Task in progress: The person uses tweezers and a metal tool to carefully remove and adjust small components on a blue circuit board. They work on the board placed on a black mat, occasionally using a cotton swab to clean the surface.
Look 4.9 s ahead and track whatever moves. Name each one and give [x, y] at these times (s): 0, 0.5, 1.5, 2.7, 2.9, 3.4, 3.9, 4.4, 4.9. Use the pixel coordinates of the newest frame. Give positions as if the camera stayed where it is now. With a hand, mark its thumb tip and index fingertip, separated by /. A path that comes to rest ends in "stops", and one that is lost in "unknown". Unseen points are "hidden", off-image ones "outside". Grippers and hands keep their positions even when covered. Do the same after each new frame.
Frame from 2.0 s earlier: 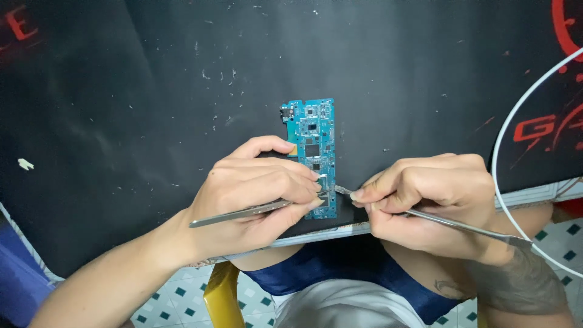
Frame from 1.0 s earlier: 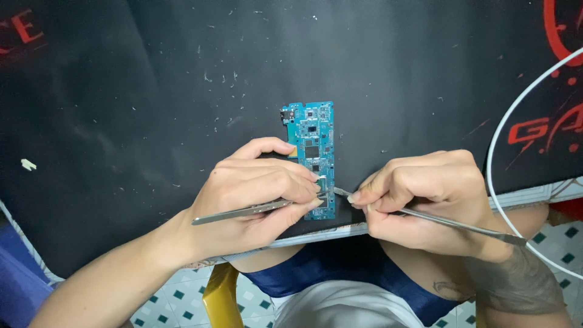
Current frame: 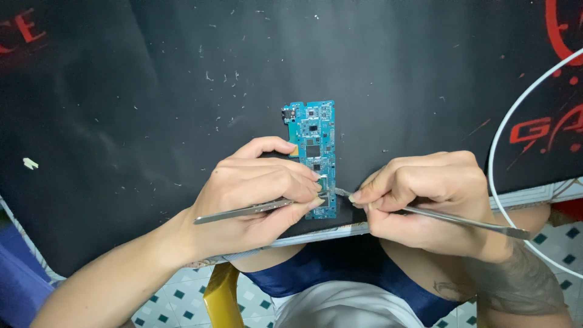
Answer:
metal tweezers: [256, 209] [255, 208] [179, 105] [241, 184] [241, 183] [237, 183] [237, 174] [239, 180] [239, 180]
flat-ended metal pry tool: [430, 213] [428, 218] [429, 198] [396, 214] [407, 214] [415, 204] [403, 191] [404, 200] [401, 194]
left hand: [316, 201]/[306, 208] [315, 202]/[304, 210] [257, 112]/[247, 112] [289, 202]/[290, 209] [290, 200]/[292, 207] [290, 197]/[291, 203] [289, 183]/[291, 189] stops
right hand: [363, 202]/[400, 215] [359, 212]/[395, 222] [379, 174]/[382, 174] [334, 207]/[361, 219] [340, 203]/[366, 219] [343, 195]/[372, 207] [335, 181]/[362, 195] [339, 187]/[363, 208] [343, 183]/[362, 206]

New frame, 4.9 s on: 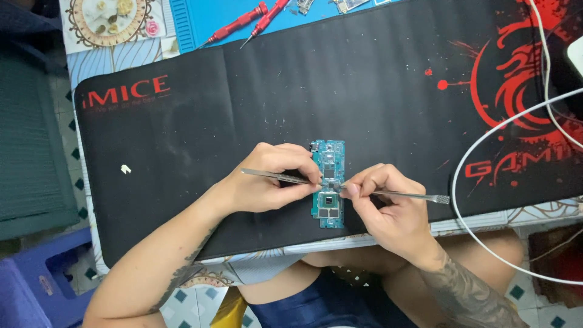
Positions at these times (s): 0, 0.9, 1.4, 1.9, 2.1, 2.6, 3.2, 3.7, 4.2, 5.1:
metal tweezers: [282, 178] [282, 179] [301, 197] [301, 202] [284, 178] [282, 187] [298, 183] [356, 179] [398, 221] [437, 236]
flat-ended metal pry tool: [389, 192] [398, 193] [376, 176] [368, 178] [330, 129] [293, 117] [227, 78] [271, 79] [275, 96] [372, 177]
left hand: [316, 186]/[318, 185] [317, 186]/[321, 186] [341, 222]/[353, 188] [343, 219]/[349, 214] [325, 178]/[327, 173] [300, 154]/[305, 147] [262, 115]/[257, 100] [292, 132]/[265, 81] [300, 135]/[299, 117] [317, 167]/[315, 168]
right hand: [351, 186]/[364, 201] [358, 183]/[367, 192] [369, 185]/[387, 146] [358, 195]/[387, 169] [331, 228]/[347, 206] [296, 213]/[311, 221] [310, 214]/[297, 219] [362, 192]/[386, 179] [351, 196]/[370, 200] [417, 191]/[394, 159]

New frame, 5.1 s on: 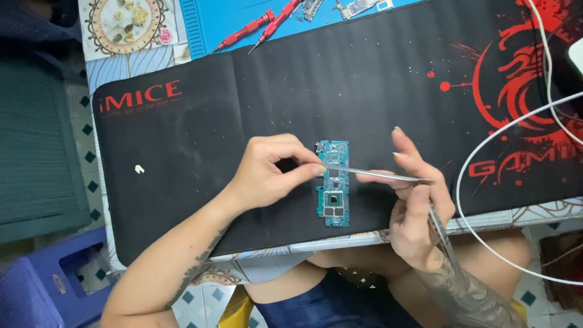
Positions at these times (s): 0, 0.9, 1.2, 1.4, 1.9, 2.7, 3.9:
metal tweezers: [439, 230] [425, 232] [426, 235] [433, 240] [408, 240] hidden [390, 107]
flat-ended metal pry tool: [375, 174] [364, 168] [369, 173] [373, 186] [334, 170] [282, 134] [289, 115]
left hand: [322, 166]/[320, 167] [314, 150]/[303, 149] [320, 159]/[307, 156] [324, 181]/[312, 182] [306, 159]/[303, 157] [301, 134]/[311, 140] [309, 117]/[306, 117]
right hand: [419, 187]/[397, 157] [400, 187]/[388, 169] [404, 188]/[392, 170] [413, 189]/[397, 173] [372, 187]/[359, 184] unknown

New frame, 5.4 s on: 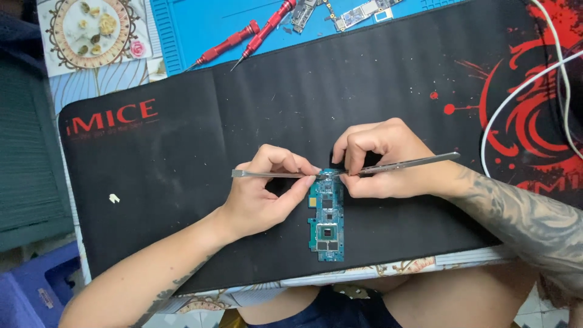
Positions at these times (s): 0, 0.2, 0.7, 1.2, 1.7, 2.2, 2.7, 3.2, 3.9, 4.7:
metal tweezers: [397, 166] [394, 171] [391, 180] [394, 190] [394, 184] [391, 189] [392, 188] [393, 183] [394, 184] [392, 188]
left hand: [311, 176]/[294, 171] [310, 177]/[296, 171] [313, 178]/[299, 173] [313, 180]/[301, 174] [312, 177]/[300, 173] [313, 177]/[301, 171] stops
right hand: [343, 177]/[353, 179] [341, 178]/[353, 183] [339, 180]/[353, 187] [341, 180]/[360, 192] [340, 175]/[357, 186] [339, 175]/[356, 190] [339, 176]/[354, 189] [341, 176]/[356, 189] [343, 177]/[358, 188] [340, 181]/[355, 191]

